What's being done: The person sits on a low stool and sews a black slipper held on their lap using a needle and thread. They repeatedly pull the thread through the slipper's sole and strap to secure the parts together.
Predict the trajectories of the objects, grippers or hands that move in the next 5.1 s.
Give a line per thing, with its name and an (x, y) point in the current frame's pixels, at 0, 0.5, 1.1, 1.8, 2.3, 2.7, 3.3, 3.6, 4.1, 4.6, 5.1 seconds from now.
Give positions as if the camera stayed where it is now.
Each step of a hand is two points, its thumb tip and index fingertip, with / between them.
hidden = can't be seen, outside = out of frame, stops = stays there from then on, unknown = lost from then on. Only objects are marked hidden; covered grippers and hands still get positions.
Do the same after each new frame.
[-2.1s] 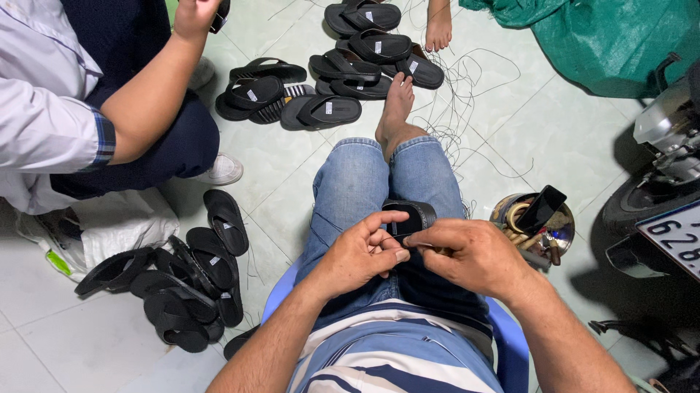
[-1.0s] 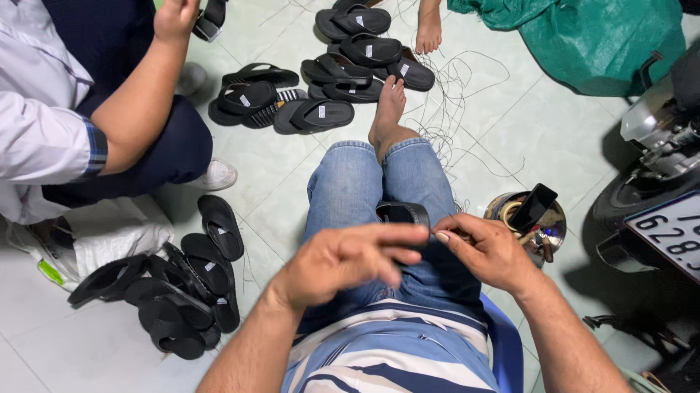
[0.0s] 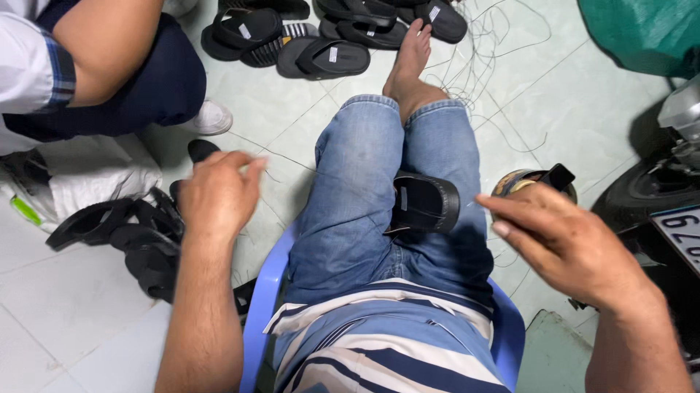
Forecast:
black flip-flop slipper: (424, 204) (430, 195) (435, 196) (440, 186) (429, 194) (442, 194) (432, 201) (436, 199) (429, 198) (421, 189) (433, 208)
sewing awl needle with brass-colored handle: (494, 214) (474, 219) (486, 218) (481, 217) (473, 218) (513, 215) (466, 224) (496, 205) (605, 188) (500, 211) (501, 211)
black sewing thread: (301, 167) (344, 212) (347, 202) (336, 195) (339, 200) (348, 194) (337, 198) (445, 205) (479, 211) (430, 214) hidden
left hand: (272, 155)/(270, 160) (445, 226)/(441, 211) (467, 226)/(467, 218) (448, 222)/(453, 222) (443, 221)/(468, 196) (446, 209)/(471, 192) (425, 234)/(434, 180) (429, 207)/(437, 178) (401, 226)/(413, 216) (429, 253)/(445, 240) (425, 219)/(432, 196)
right hand: (501, 232)/(476, 197) (489, 228)/(457, 208) (501, 226)/(480, 208) (487, 222)/(473, 205) (485, 230)/(472, 208) (490, 234)/(488, 204) (466, 219)/(458, 223) (467, 206)/(468, 205) (593, 177)/(593, 145) (477, 211)/(473, 208) (471, 212)/(471, 220)

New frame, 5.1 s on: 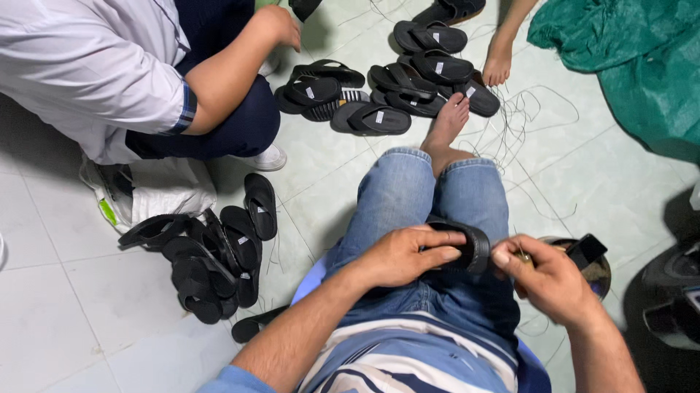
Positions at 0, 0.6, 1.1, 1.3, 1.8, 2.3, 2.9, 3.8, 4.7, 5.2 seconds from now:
black flip-flop slipper: (462, 245) (440, 216) (448, 210) (450, 217) (448, 219) (447, 219) (450, 215) (461, 214) (456, 204) (455, 208)
sewing awl needle with brass-colored handle: (523, 257) (502, 268) (503, 255) (506, 266) (501, 265) (490, 250) (488, 253) (502, 248) hidden hidden
black sewing thread: hidden hidden hidden hidden hidden (421, 235) (390, 226) stops
left hand: (454, 252)/(461, 236) (457, 274)/(450, 227) (461, 257)/(452, 221) (457, 266)/(454, 229) (442, 254)/(448, 240) (406, 232)/(407, 224) (464, 253)/(463, 247) (474, 249)/(476, 248) (469, 243)/(486, 223) (470, 244)/(490, 228)
right hand: (495, 255)/(495, 263) (480, 263)/(482, 270) (481, 250)/(483, 261) (480, 258)/(484, 265) (477, 259)/(481, 261) (509, 267)/(480, 243) (503, 265)/(482, 251) (509, 253)/(500, 246) (503, 256)/(492, 247) (515, 270)/(493, 251)

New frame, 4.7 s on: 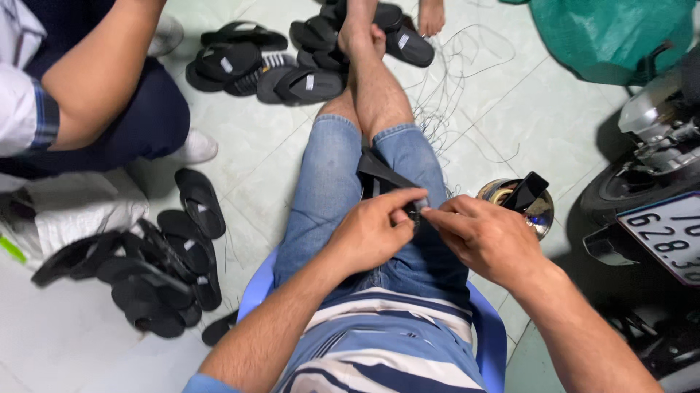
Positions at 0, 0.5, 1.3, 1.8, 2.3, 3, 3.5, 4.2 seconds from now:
black flip-flop slipper: (388, 183) (389, 186) (388, 196) (382, 190) (386, 199) (389, 197) (382, 199) (384, 193)
sewing awl needle with brass-colored handle: hidden hidden (447, 223) (422, 228) (450, 222) (454, 224) (427, 217) (425, 226)
black sewing thread: (325, 220) (326, 220) hidden hidden (406, 225) (344, 213) (306, 205) (314, 224)
left hand: (408, 223)/(422, 197) (411, 222)/(428, 201) (388, 240)/(389, 201) (387, 234)/(386, 202) (371, 241)/(380, 232) (390, 228)/(401, 214) (262, 193)/(263, 195) (405, 234)/(404, 227)
right hand: (445, 228)/(432, 222) (458, 241)/(434, 225) (424, 226)/(429, 239) (406, 226)/(404, 219) (431, 217)/(428, 192) (432, 229)/(427, 227) (441, 226)/(415, 207) (450, 229)/(417, 221)

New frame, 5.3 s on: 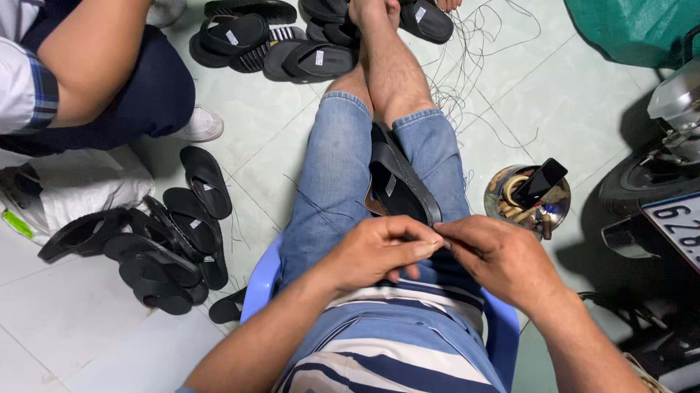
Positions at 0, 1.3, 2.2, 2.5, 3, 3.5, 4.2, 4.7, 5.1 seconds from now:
black flip-flop slipper: (400, 180) (395, 190) (395, 188) (394, 188) (391, 195) (387, 185) (389, 183) (395, 182) (395, 181)
sewing awl needle with brass-colored handle: (446, 240) (465, 243) (487, 225) (511, 199) (461, 236) (445, 240) (434, 232) stops
black sewing thread: (326, 207) hidden (408, 226) hidden hidden hidden (320, 205) (329, 208) (330, 209)
left hand: (426, 245)/(436, 234) (401, 251)/(408, 207) (386, 234)/(392, 213) (376, 245)/(386, 233) (393, 261)/(402, 235) (412, 248)/(413, 222) (410, 244)/(408, 227) (419, 237)/(423, 232) (421, 237)/(424, 233)
right hand: (444, 244)/(435, 231) (440, 247)/(441, 235) (480, 209)/(480, 208) (506, 206)/(510, 175) (436, 232)/(430, 225) (431, 242)/(431, 243) (446, 236)/(425, 227) (453, 241)/(436, 232) (441, 234)/(431, 227)

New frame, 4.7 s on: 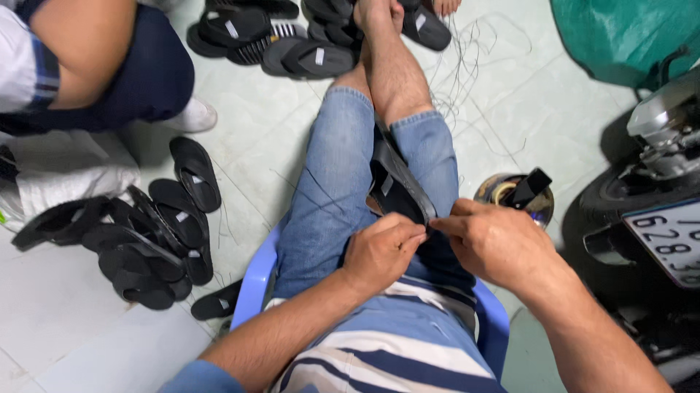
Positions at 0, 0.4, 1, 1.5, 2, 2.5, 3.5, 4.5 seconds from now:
sewing awl needle with brass-colored handle: (438, 229) (438, 228) (434, 232) (432, 235) (435, 235) (469, 243) (547, 222) (456, 240)
black sewing thread: (334, 203) (334, 204) (321, 204) (314, 208) (327, 208) (332, 206) (407, 229) hidden
left hand: (422, 236)/(425, 231) (423, 236)/(427, 233) (417, 245)/(417, 241) (390, 264)/(392, 263) (410, 242)/(416, 215) (403, 227)/(426, 213) (389, 241)/(392, 230) (410, 254)/(415, 220)
right hand: (455, 240)/(438, 231) (442, 234)/(432, 227) (437, 251)/(427, 236) (441, 248)/(429, 232) (437, 245)/(430, 233) (446, 255)/(444, 222) (558, 182)/(561, 170) (432, 246)/(434, 249)

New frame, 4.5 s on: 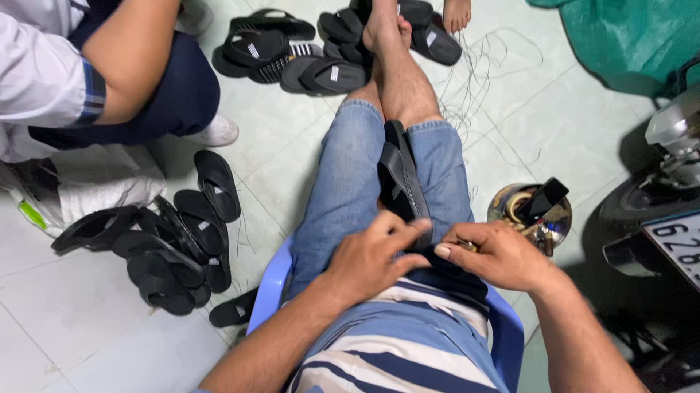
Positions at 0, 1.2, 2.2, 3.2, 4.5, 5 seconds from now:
sewing awl needle with brass-colored handle: (466, 245) hidden (430, 237) (471, 247) (457, 238) (461, 238)
left hand: (421, 258)/(425, 225) (424, 247)/(425, 242) (405, 257)/(398, 257) (408, 236)/(429, 222) (392, 263)/(406, 267) (402, 247)/(408, 228)
right hand: (443, 250)/(445, 254) (452, 250)/(438, 243) (438, 250)/(430, 238) (454, 259)/(451, 229) (436, 239)/(433, 233) (435, 245)/(434, 240)

